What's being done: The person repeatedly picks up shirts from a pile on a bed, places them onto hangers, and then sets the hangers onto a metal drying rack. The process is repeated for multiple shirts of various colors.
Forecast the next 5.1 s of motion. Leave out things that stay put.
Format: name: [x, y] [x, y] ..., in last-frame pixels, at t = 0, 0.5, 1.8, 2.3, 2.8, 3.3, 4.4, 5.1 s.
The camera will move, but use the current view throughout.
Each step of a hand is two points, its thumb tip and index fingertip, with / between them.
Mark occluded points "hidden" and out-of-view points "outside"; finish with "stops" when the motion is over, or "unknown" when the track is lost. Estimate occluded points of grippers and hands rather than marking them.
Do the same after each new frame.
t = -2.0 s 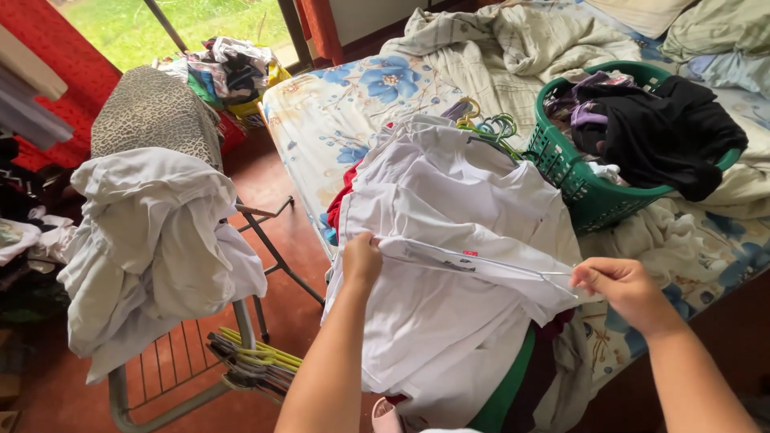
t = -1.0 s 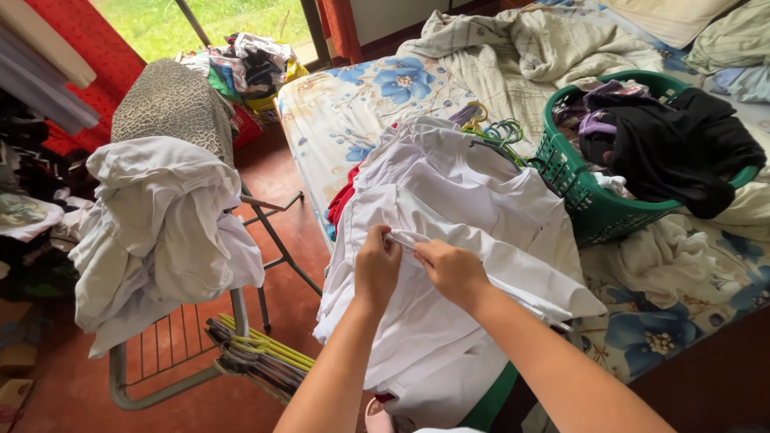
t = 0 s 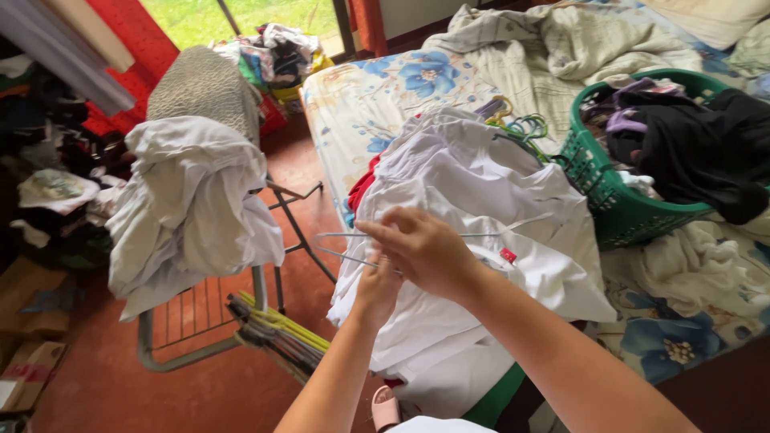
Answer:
pale blue wire hanger: [409, 249] [345, 308] [283, 375] [280, 357] [275, 350] hidden hidden hidden
lavender-white T-shirt: [469, 180] [469, 180] [469, 180] [469, 180] [469, 180] [469, 180] [458, 222] [453, 276]
dark teal plastic hanger: hidden hidden hidden hidden hidden hidden [509, 172] [471, 252]
left hand: [390, 248]/[399, 240] [289, 307]/[309, 308] [264, 369]/[268, 363] [258, 352]/[265, 353] [283, 351]/[276, 344] [326, 350]/[326, 340] [481, 210]/[474, 213] [431, 317]/[431, 302]
right hand: [382, 250]/[363, 239] [418, 299]/[412, 291] [336, 408]/[335, 410] [382, 406]/[380, 402] [393, 388]/[389, 385] [416, 314]/[408, 313] [551, 287]/[538, 282] [490, 240]/[516, 229]

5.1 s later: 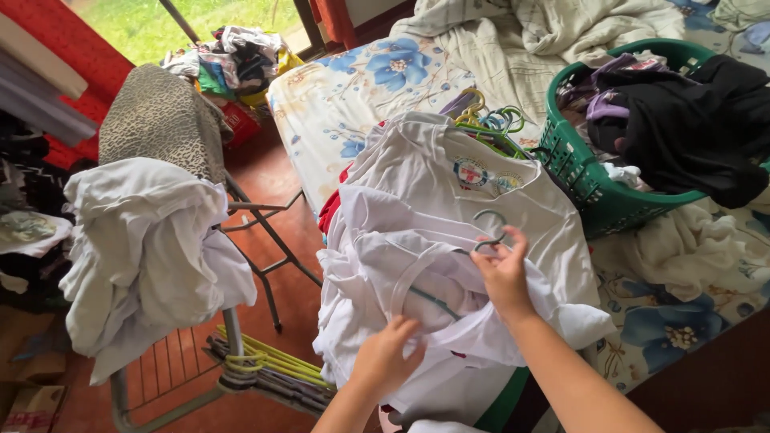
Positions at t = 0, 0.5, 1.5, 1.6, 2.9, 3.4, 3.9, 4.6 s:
lavender-white T-shirt: [445, 283] [444, 288] [430, 267] stops
dark teal plastic hanger: [457, 271] [454, 291] [333, 339] [315, 352] outside [264, 413] [265, 404] hidden
left hand: [420, 346]/[419, 328] [411, 274]/[424, 255] [449, 405]/[452, 363] [443, 412]/[449, 371] [244, 406]/[244, 398] [242, 397]/[251, 399] [250, 410]/[249, 395] [393, 324]/[394, 309]
right hand: [477, 255]/[503, 239] [470, 279]/[468, 291] [367, 330]/[365, 337] [350, 347]/[348, 344] outside [303, 420]/[302, 408] [322, 398]/[318, 391] [482, 321]/[474, 309]

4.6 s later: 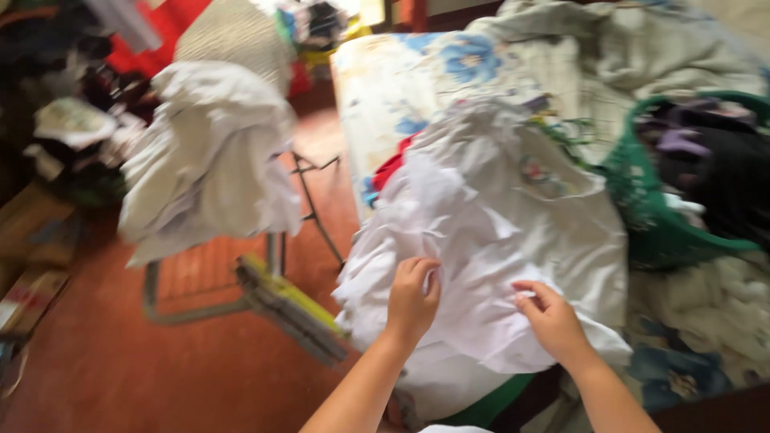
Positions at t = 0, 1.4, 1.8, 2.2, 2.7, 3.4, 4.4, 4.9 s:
white T-shirt with Red Cross logo: [547, 210] [509, 241] [484, 260] [508, 251] [490, 269] [494, 261] [475, 240] [480, 236]
pale blue wire hanger: hidden [546, 210] [533, 218] [541, 217] [534, 252] [525, 265] [509, 225] [403, 298]
left hand: [432, 280]/[438, 266] [487, 282]/[478, 259] [460, 297]/[460, 281] [475, 249]/[475, 222] [438, 217]/[444, 212] [403, 212]/[405, 208] [473, 279]/[477, 275] [369, 304]/[331, 276]
right hand: [517, 300]/[510, 288] [592, 254]/[583, 248] [538, 230]/[532, 229] [550, 240]/[545, 227] [529, 267]/[512, 250] [559, 283]/[552, 275] [557, 233]/[550, 221] [432, 260]/[425, 257]

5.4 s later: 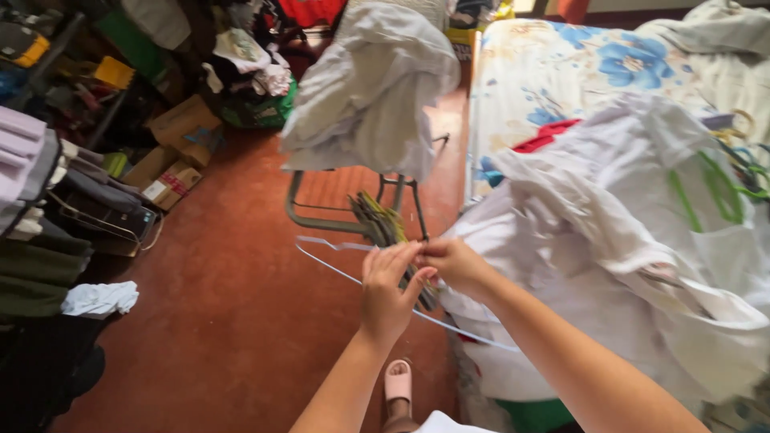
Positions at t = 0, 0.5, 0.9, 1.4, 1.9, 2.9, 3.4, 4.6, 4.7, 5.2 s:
lavender-white T-shirt: [577, 307] [577, 307] [577, 307] [577, 307] [565, 329] hidden hidden hidden hidden hidden
white T-shirt with Red Cross logo: [626, 247] [626, 247] [626, 247] [626, 247] [583, 250] [308, 11] [388, 70] [372, 79] [368, 73] [382, 84]
pale blue wire hanger: [397, 283] [366, 280] [367, 255] [379, 281] [379, 281] hidden hidden hidden hidden hidden
left hand: [433, 269]/[422, 246] [356, 242]/[360, 249] [363, 241]/[367, 257] [396, 270]/[399, 279] [559, 295]/[523, 276] [414, 156]/[413, 152] [355, 108]/[356, 106] [367, 80]/[359, 52] [353, 54]/[348, 34] [394, 110]/[389, 75]
right hand: [414, 265]/[414, 266] [378, 298]/[375, 301] [394, 292]/[395, 280] [527, 280]/[539, 267] [608, 329]/[630, 315] [494, 238]/[515, 212] [455, 270]/[458, 252] [484, 291]/[485, 276] [487, 297]/[489, 281] [495, 285]/[496, 272]

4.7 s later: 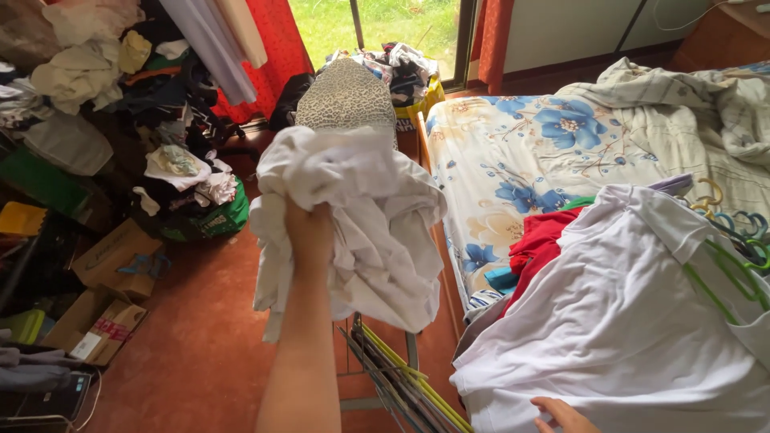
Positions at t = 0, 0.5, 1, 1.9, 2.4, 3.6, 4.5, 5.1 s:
white T-shirt with Red Cross logo: [349, 204] [364, 209] [356, 219] stops
white shirt with dark label: [632, 313] [632, 313] [632, 313] [648, 356] [648, 382] [619, 362] stops
lime green plastic hanger: [728, 277] [728, 277] [728, 277] [685, 339] [742, 407] outside outside outside
left hand: [342, 207]/[331, 186] [397, 253]/[380, 213] [555, 307]/[557, 289] [656, 406]/[656, 389] [635, 379]/[651, 346] outside outside outside
right hand: [537, 419]/[531, 396] [546, 409]/[539, 390] [690, 395]/[676, 379] outside [729, 417]/[721, 411] outside outside outside/[501, 432]

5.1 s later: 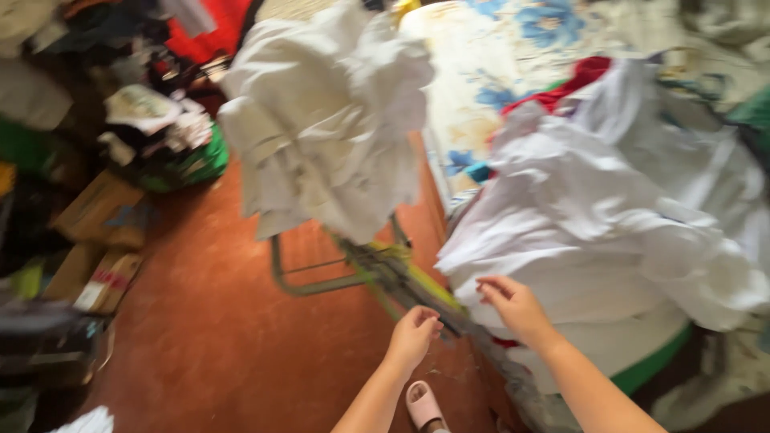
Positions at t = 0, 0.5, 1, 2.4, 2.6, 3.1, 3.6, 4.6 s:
white shirt with dark label: [596, 223] [596, 223] [596, 260] [608, 287] stops
white T-shirt with blue print: [674, 144] [674, 144] [680, 183] [661, 231] [676, 222] [646, 204] stops
light teal plastic hanger: [669, 112] [669, 112] [669, 112] [667, 218] [697, 230] [636, 220] [441, 304] [409, 313]
left hand: [432, 319]/[438, 318] [639, 225]/[638, 222] [680, 156]/[683, 139] [582, 198]/[594, 185] [551, 189]/[560, 186] [591, 231]/[584, 212] [343, 296]/[353, 310] [330, 379]/[340, 373]
right hand: [486, 288]/[478, 282] [684, 255]/[706, 230] [654, 315]/[634, 300] [753, 199]/[736, 204] outside outside/[765, 170] [480, 310]/[464, 308] [380, 295]/[381, 307]

